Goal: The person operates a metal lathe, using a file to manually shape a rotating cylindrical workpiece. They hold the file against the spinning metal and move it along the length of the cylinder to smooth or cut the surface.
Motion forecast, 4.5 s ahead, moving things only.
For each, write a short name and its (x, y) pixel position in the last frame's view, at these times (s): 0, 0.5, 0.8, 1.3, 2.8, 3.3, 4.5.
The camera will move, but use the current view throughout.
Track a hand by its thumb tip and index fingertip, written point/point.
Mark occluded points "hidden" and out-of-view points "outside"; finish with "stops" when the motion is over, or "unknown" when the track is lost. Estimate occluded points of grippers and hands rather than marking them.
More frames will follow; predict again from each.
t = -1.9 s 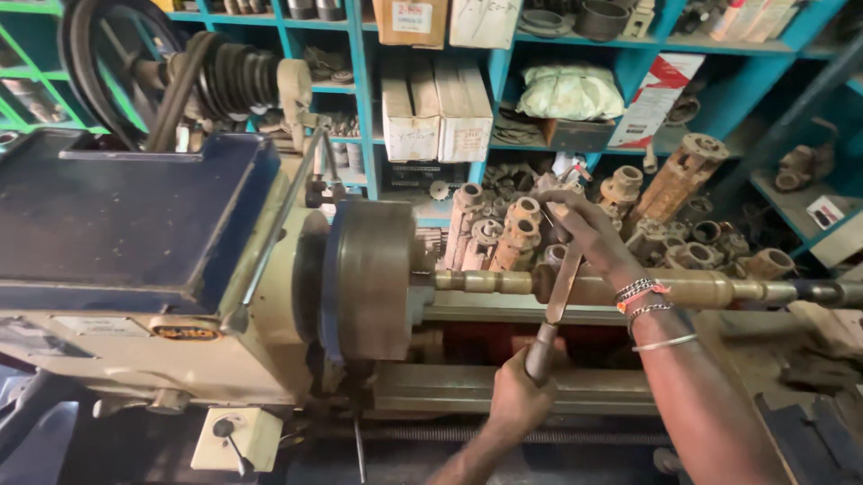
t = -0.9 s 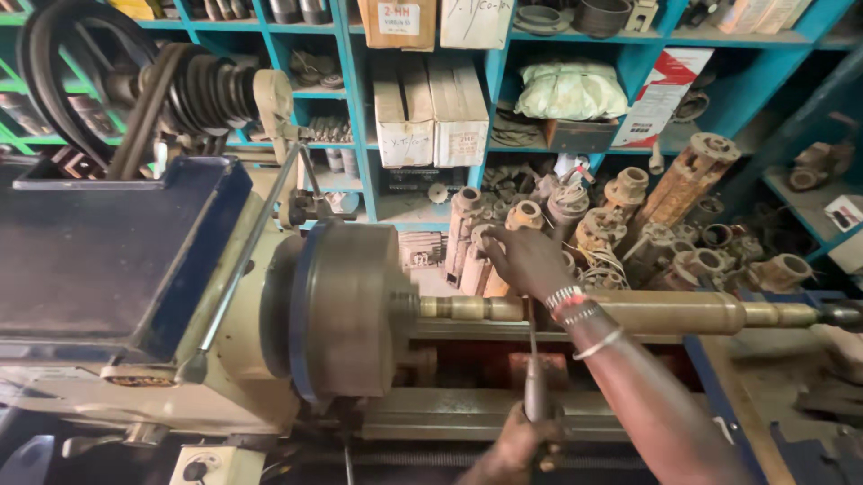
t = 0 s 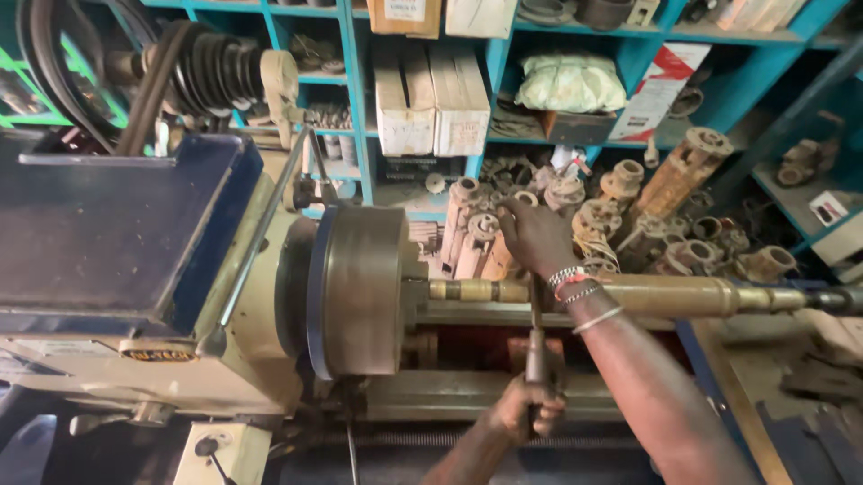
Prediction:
flat metal file with dark handle: (537, 330) (561, 417) (534, 415) (528, 390) (528, 391) (533, 387) (535, 390)
left hand: (557, 401)/(554, 391) outside/(534, 468) (523, 376)/(516, 365) (532, 351)/(539, 359) (537, 348)/(534, 359) (541, 394)/(540, 408) (544, 388)/(540, 414)
right hand: (505, 214)/(504, 201) (548, 419)/(534, 419) (537, 390)/(517, 384) (522, 380)/(513, 368) (532, 386)/(519, 371) (531, 422)/(528, 406) (530, 420)/(522, 414)

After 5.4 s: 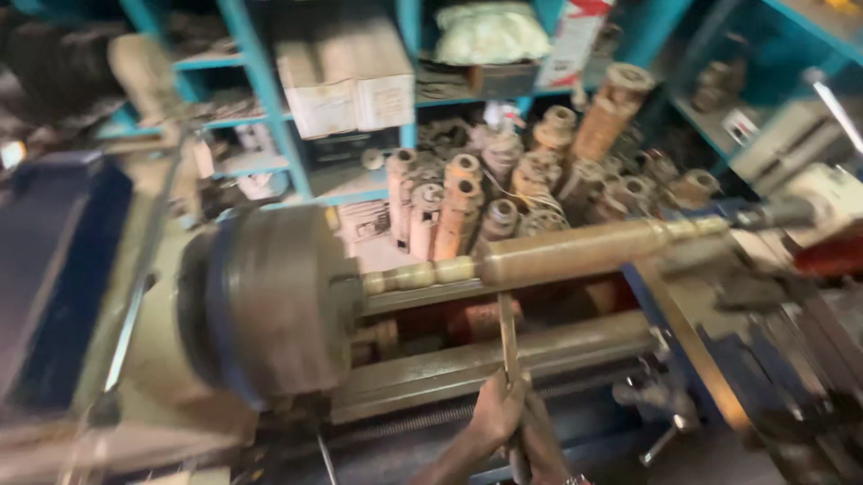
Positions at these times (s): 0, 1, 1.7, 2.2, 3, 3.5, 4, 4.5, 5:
flat metal file with dark handle: (512, 375) (635, 308) (587, 304) (598, 299) (607, 296) (610, 298) (611, 275) (623, 279) (611, 283)
left hand: (525, 373)/(522, 384) (643, 392)/(639, 368) (623, 375)/(613, 363) (631, 371)/(618, 357) (644, 367)/(628, 354) (654, 368)/(641, 358) (617, 274)/(618, 277) (620, 266)/(618, 263) (633, 278)/(624, 274)
right hand: (510, 399)/(501, 399) (661, 297)/(640, 315) (608, 288)/(596, 302) (616, 283)/(607, 316) (616, 285)/(615, 312) (615, 289)/(614, 313) (619, 293)/(608, 297) (647, 292)/(638, 285) (609, 309)/(607, 300)

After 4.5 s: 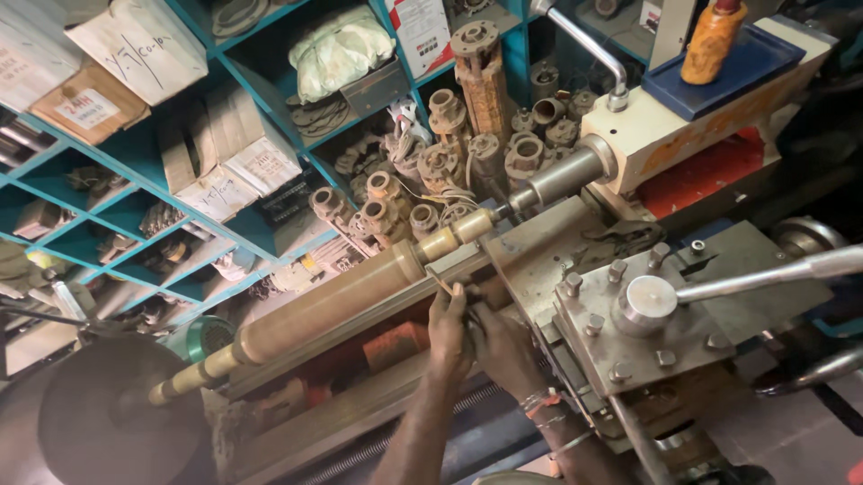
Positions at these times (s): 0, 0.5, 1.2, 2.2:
left hand: (458, 286)/(466, 279) (470, 297)/(476, 289) (483, 307)/(480, 311) (482, 315)/(469, 302)
right hand: (470, 316)/(470, 307) (464, 331)/(466, 320) (460, 346)/(465, 324) (462, 346)/(464, 337)

